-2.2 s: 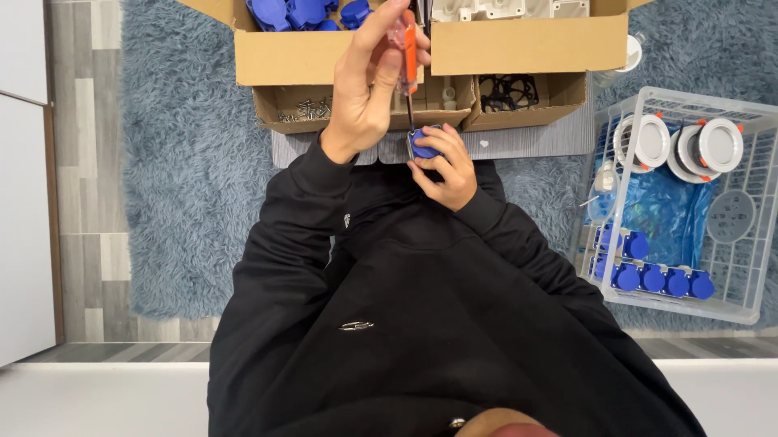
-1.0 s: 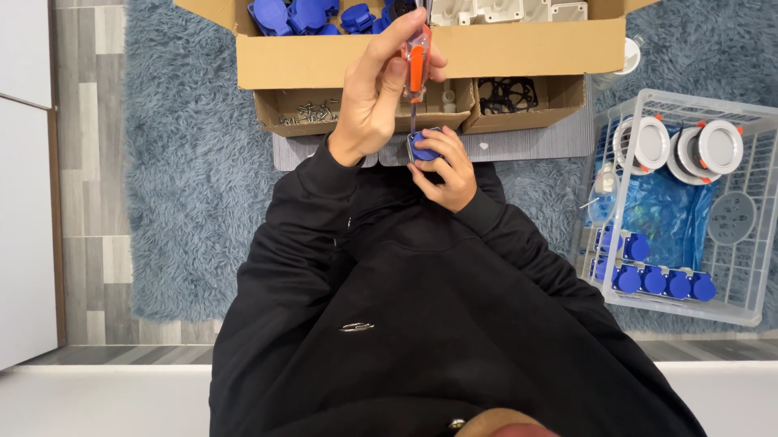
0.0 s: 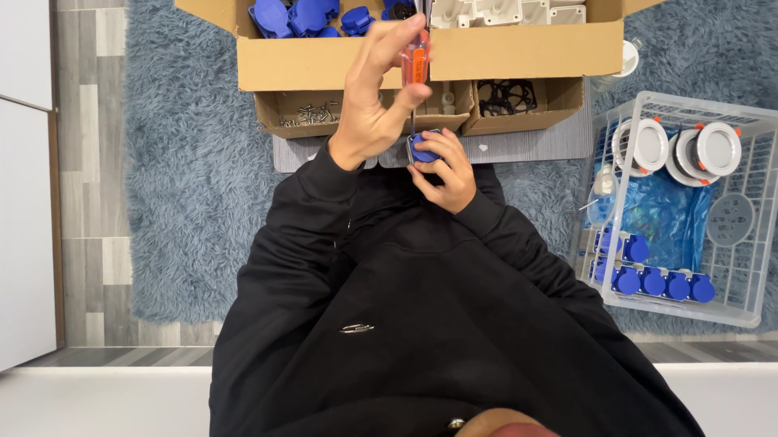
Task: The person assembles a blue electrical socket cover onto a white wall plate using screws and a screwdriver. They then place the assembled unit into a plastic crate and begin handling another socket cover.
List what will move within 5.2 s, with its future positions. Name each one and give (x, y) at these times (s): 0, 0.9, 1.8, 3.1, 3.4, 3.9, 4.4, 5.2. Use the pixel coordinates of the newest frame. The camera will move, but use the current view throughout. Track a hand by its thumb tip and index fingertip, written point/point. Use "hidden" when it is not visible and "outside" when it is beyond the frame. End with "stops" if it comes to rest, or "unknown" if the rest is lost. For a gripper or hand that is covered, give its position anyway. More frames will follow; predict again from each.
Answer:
orange-handled screwdriver: (416, 74) (415, 76) (410, 65) (413, 70) (411, 74) (408, 71) (371, 125) (415, 233)
blue socket assembled on white base: (424, 147) (424, 147) (424, 148) (424, 148) (424, 148) (424, 148) (424, 150) (439, 162)
left hand: (431, 83)/(421, 24) (410, 67)/(413, 23) (423, 67)/(410, 16) (434, 87)/(414, 25) (405, 74)/(403, 20) (421, 91)/(401, 22) (394, 143)/(369, 82) (413, 254)/(431, 233)
right hand: (411, 166)/(421, 171) (411, 166)/(421, 171) (411, 166)/(420, 171) (411, 167)/(421, 171) (411, 167)/(421, 171) (411, 167)/(421, 172) (410, 169)/(417, 164) (430, 180)/(458, 140)

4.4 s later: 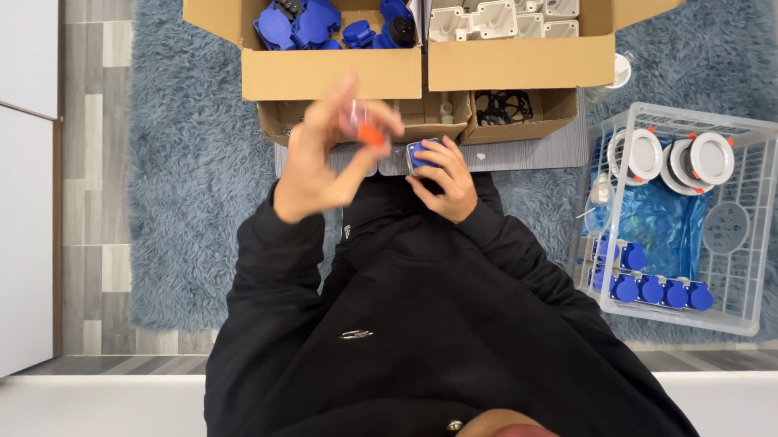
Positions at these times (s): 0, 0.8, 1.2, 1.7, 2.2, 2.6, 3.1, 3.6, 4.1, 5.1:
orange-handled screwdriver: (370, 132) (411, 238) stops
blue socket assembled on white base: (423, 157) (438, 168) (426, 198) (427, 196) (429, 195) (427, 193) (425, 193) (422, 197) (426, 195) (433, 196)
left hand: (393, 150)/(368, 91) (412, 260)/(430, 239) (401, 194)/(423, 180) (411, 203)/(417, 169) (423, 220)/(419, 168) (420, 211)/(421, 172) (420, 207)/(416, 165) (413, 195)/(418, 168) (427, 217)/(422, 169) (417, 200)/(425, 173)
right hand: (409, 175)/(416, 170) (429, 186)/(456, 147) (427, 219)/(444, 169) (428, 216)/(433, 175) (432, 203)/(435, 169) (422, 219)/(431, 171) (427, 213)/(430, 175) (424, 218)/(426, 179) (429, 208)/(432, 174) (433, 215)/(440, 177)

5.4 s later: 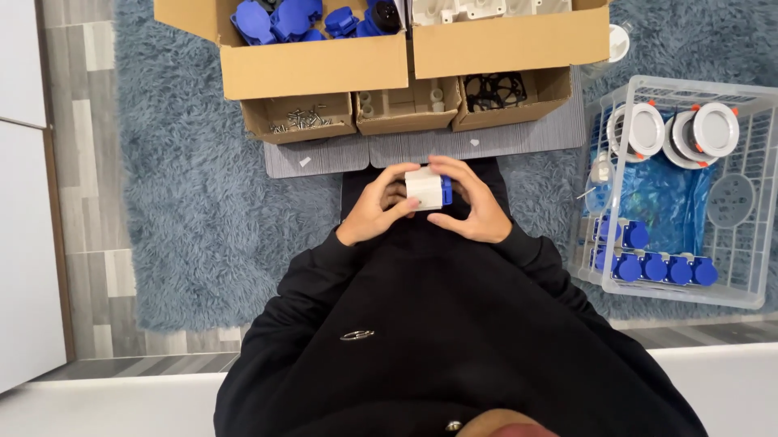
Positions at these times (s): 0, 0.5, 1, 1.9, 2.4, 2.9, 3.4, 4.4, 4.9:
blue socket assembled on white base: (428, 189) (427, 192) (433, 190) (438, 185) (440, 190) (585, 170) (680, 235) hidden hidden
left hand: (417, 201)/(418, 166) (416, 197)/(417, 161) (431, 213)/(426, 175) (433, 214)/(427, 161) (439, 214)/(436, 185) (443, 223)/(446, 197) (443, 219)/(449, 199) unknown
right hand: (428, 215)/(431, 165) (432, 211)/(435, 169) (442, 208)/(442, 161) (448, 195)/(447, 160) (465, 184)/(448, 164) (582, 197)/(611, 163) (677, 232)/(692, 219) (660, 208)/(667, 198) (560, 93)/(549, 78)

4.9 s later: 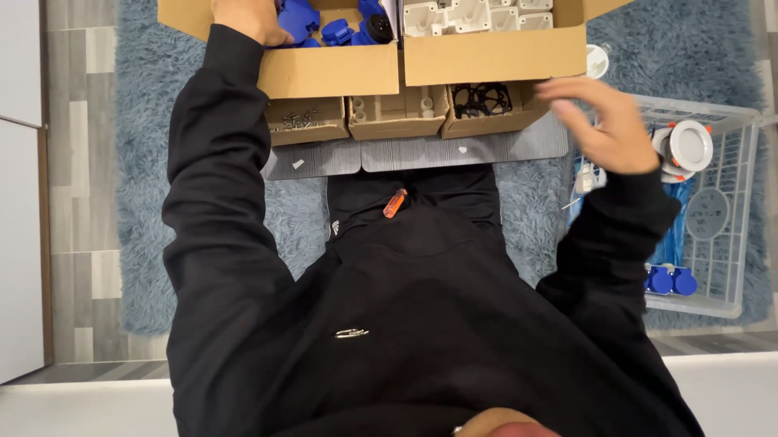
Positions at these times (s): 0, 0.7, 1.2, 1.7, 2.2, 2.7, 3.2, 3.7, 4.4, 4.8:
blue socket cover with black terminal block: hidden (298, 17) (398, 157) (406, 151) stops
right hand: (558, 110)/(548, 95) (477, 88)/(498, 109) (476, 81)/(484, 80) (516, 85)/(503, 71) (519, 87)/(507, 68) (531, 95)/(505, 82) (518, 92)/(509, 74) (514, 99)/(514, 91) (511, 101)/(518, 90) (524, 91)/(534, 87)

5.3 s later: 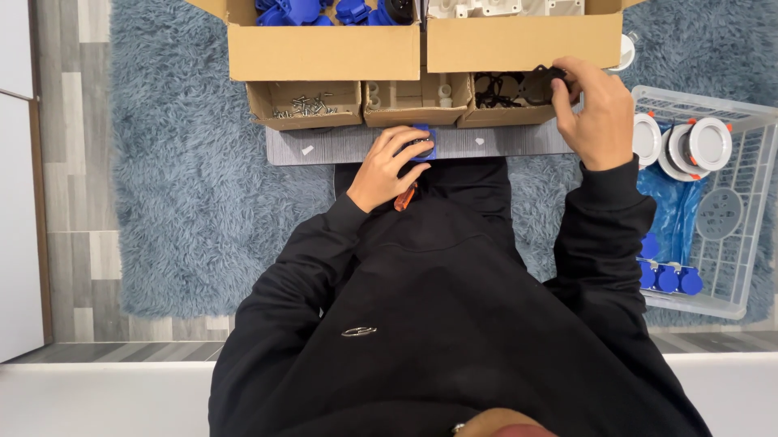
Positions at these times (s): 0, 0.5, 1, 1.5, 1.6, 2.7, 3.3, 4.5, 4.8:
black rubber gasket: (542, 84) (542, 85) (551, 76) (569, 77) (572, 76) (584, 73) (485, 139) (423, 137) (424, 141)
left hand: (427, 166)/(431, 144) (427, 166)/(431, 144) (427, 164)/(430, 144) (432, 163)/(435, 141) (437, 164)/(439, 139) (565, 81)/(586, 56) (470, 150)/(479, 138) (412, 156)/(415, 150) (409, 152)/(415, 151)
right hand: (560, 85)/(559, 62) (562, 81)/(560, 71) (580, 80)/(588, 72) (600, 73)/(614, 69) (600, 73)/(614, 70) (608, 73)/(628, 68) (505, 138)/(509, 128) (439, 149)/(437, 145) (437, 146)/(435, 144)

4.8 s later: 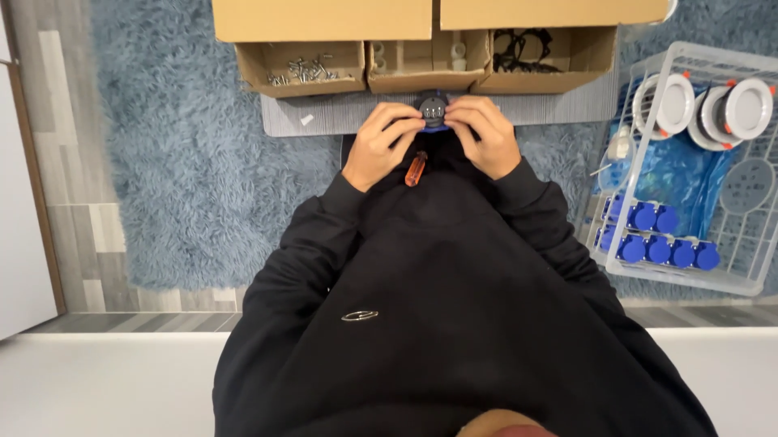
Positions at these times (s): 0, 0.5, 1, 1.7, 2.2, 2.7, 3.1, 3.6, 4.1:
blue socket cover with black terminal block: (433, 112) (431, 110) (433, 114) (431, 115) (435, 126) (445, 136) (449, 140) (445, 149) (441, 140)
black rubber gasket: (433, 109) (431, 107) (433, 110) (430, 111) (435, 122) (446, 131) (448, 131) (444, 138) (440, 138)
left hand: (416, 121)/(423, 121) (418, 121)/(421, 122) (423, 134)/(417, 132) (433, 131)/(416, 103) (434, 140)/(423, 111) (435, 147)/(443, 129) (443, 153)/(440, 130) (431, 141)/(435, 127) (421, 143)/(431, 104)
right hand: (448, 115)/(446, 113) (445, 117)/(445, 117) (448, 123)/(444, 123) (446, 124)/(442, 123) (456, 126)/(453, 121) (463, 126)/(462, 121) (467, 131)/(467, 126) (464, 140)/(462, 133) (471, 127)/(467, 117)

